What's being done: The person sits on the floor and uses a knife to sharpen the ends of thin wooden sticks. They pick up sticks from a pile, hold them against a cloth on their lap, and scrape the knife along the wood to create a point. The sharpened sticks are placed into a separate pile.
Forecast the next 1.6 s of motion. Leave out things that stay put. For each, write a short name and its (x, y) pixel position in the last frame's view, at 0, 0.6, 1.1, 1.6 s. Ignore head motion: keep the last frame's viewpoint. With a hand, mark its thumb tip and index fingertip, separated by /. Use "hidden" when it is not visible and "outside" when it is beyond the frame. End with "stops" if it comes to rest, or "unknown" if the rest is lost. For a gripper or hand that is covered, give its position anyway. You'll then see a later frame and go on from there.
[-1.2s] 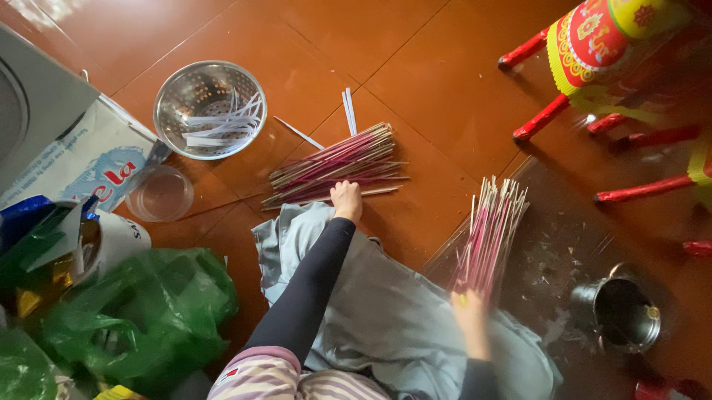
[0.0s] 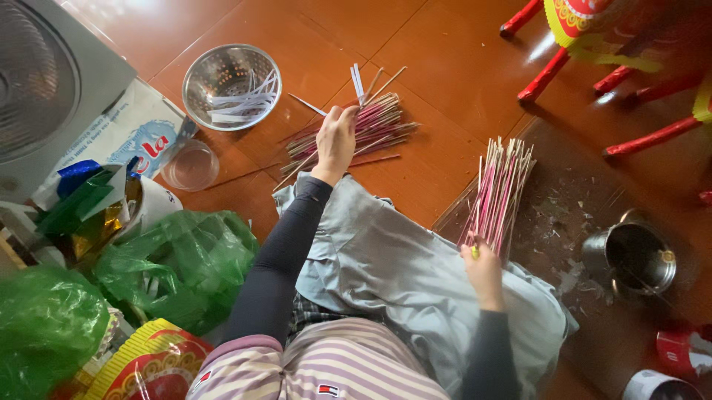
thin wooden stick: (340, 127) (346, 127) (358, 156) (406, 149)
left hand: (354, 117)/(356, 108) (359, 140)/(364, 105) (382, 144)/(388, 135) (407, 150)/(405, 140)

